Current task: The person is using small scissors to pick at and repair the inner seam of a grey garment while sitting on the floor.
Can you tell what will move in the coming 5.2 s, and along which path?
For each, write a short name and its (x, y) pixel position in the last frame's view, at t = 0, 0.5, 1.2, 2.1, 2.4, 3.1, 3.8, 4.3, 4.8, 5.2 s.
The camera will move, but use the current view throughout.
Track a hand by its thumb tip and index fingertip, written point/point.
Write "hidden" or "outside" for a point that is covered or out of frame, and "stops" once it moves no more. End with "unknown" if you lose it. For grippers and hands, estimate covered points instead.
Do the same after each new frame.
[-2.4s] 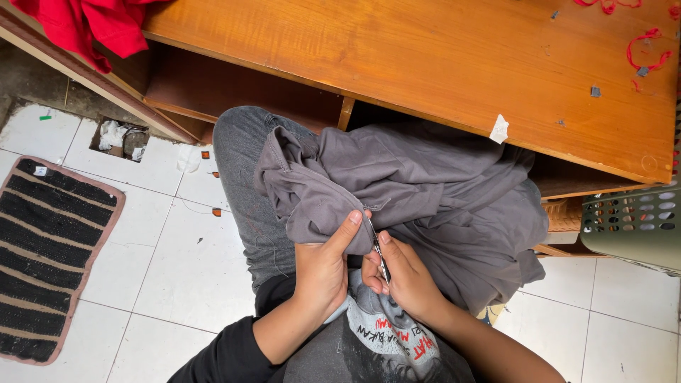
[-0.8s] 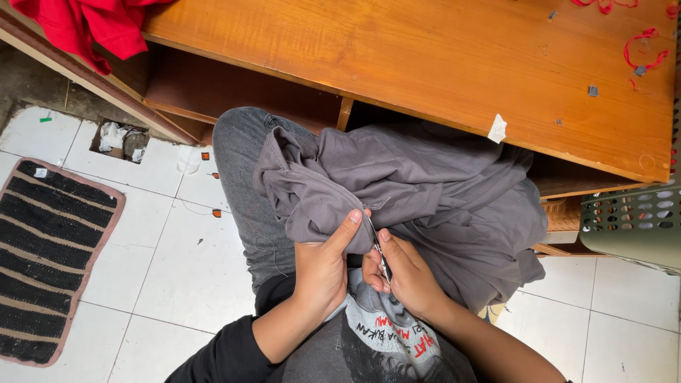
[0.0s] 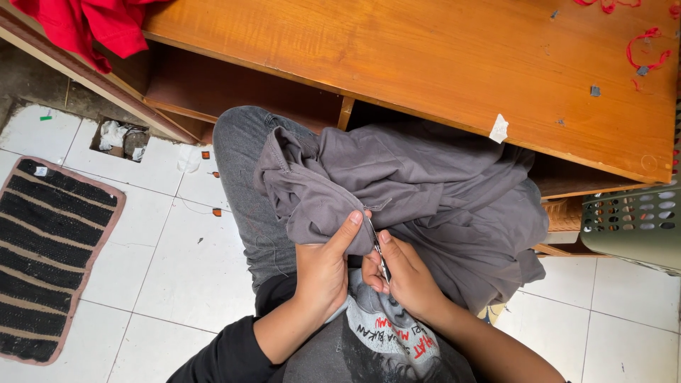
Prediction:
small metal thread scissors: (379, 252) (378, 254) (380, 255) (388, 241) (394, 255) (377, 254) (380, 254) (387, 245) (381, 248) (387, 235)
left hand: (355, 219)/(353, 210) (349, 223)/(339, 201) (350, 224)/(346, 207) (359, 225)/(349, 208) (351, 231)/(346, 209) (356, 231)/(354, 213) (354, 230)/(345, 206) stops
right hand: (385, 235)/(376, 267) (386, 234)/(370, 267) (385, 233)/(372, 266) (397, 215)/(378, 249) (401, 232)/(391, 268) (383, 233)/(372, 269) (386, 233)/(376, 267) (395, 222)/(383, 256) (389, 226)/(376, 261) (364, 237)/(364, 240)

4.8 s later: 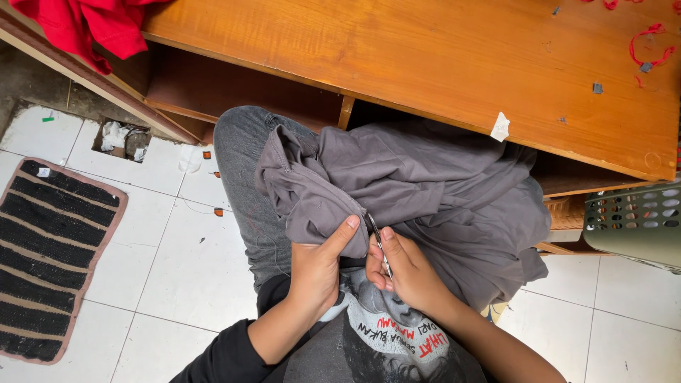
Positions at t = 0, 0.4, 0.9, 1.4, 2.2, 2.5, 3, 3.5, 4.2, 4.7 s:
small metal thread scissors: (381, 247) (387, 234) (396, 224) (400, 224) (398, 232) (390, 233) (393, 242) (400, 236) (397, 246) (396, 256)
left hand: (358, 220)/(343, 199) (361, 224)/(345, 200) (361, 226)/(345, 203) (360, 222)/(342, 200) (351, 217)/(334, 198) (353, 215)/(336, 196) (345, 221)/(332, 194) (368, 239)/(364, 232) (363, 236)/(352, 231) (359, 239)/(356, 228)
right hand: (389, 225)/(376, 259) (364, 236)/(364, 239) (376, 223)/(371, 226) (382, 223)/(374, 228) (382, 239)/(377, 240) (371, 241)/(368, 243) (378, 257)/(372, 253) (385, 246)/(378, 245) (383, 256)/(376, 253) (385, 265)/(399, 229)

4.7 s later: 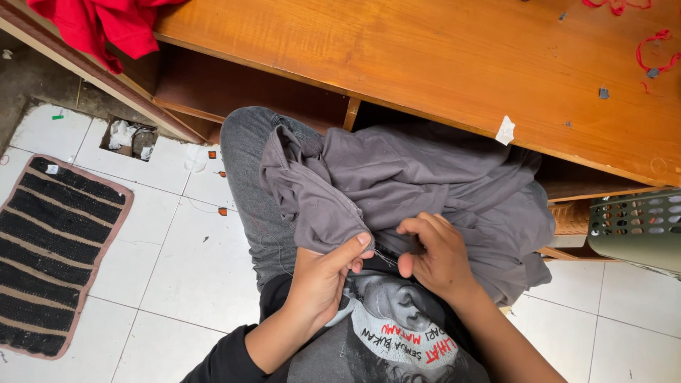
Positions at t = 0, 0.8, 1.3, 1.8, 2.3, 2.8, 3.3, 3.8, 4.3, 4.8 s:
small metal thread scissors: (398, 259) (382, 247) (397, 247) (407, 275) (406, 252) (389, 243) (405, 242) (406, 249) (389, 251) (364, 251)
left hand: (362, 242)/(359, 231) (364, 242)/(359, 239) (365, 243)/(360, 236) (363, 242)/(360, 230) (363, 247)/(365, 238) (359, 248)/(365, 233) (361, 249)/(356, 233) (361, 250)/(355, 231) (356, 252)/(357, 242) (347, 257)/(356, 256)
right hand: (387, 267)/(401, 232) (373, 250)/(381, 234) (398, 248)/(392, 237) (375, 252)/(377, 250) (409, 264)/(395, 238) (398, 257)/(385, 229) (384, 250)/(376, 247) (381, 255)/(379, 256) (383, 261)/(382, 243) (363, 256)/(356, 241)

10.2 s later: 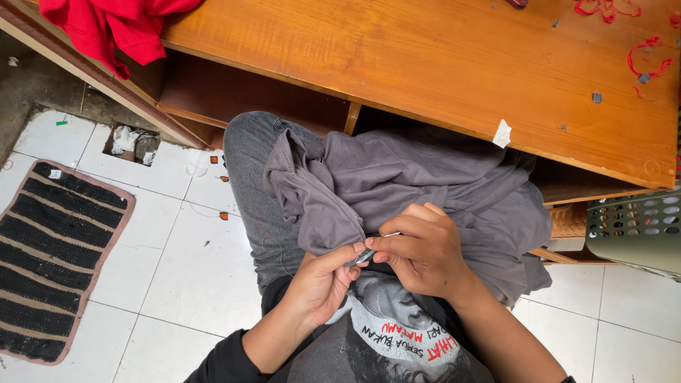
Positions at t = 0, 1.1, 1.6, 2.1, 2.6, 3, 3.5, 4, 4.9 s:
grey garment: (414, 195) (414, 194) (414, 195) (414, 195) (413, 195) (413, 194) (413, 196) (417, 181) (418, 197)
small metal thread scissors: (368, 253) (367, 254) (366, 255) (365, 256) (366, 256) (375, 252) (395, 249) (429, 215) (402, 232)
left hand: (357, 248)/(365, 245) (357, 250)/(367, 245) (358, 248)/(367, 247) (357, 250)/(366, 246) (358, 248)/(367, 242) (358, 248)/(359, 245) (357, 245)/(352, 225) (358, 246)/(346, 218) (355, 247)/(349, 220)
right hand: (374, 252)/(369, 247) (370, 252)/(371, 247) (368, 253)/(369, 249) (368, 253)/(368, 250) (368, 255)/(369, 250) (375, 255)/(374, 248) (366, 279)/(371, 252) (408, 220)/(405, 186) (376, 232)/(375, 238)

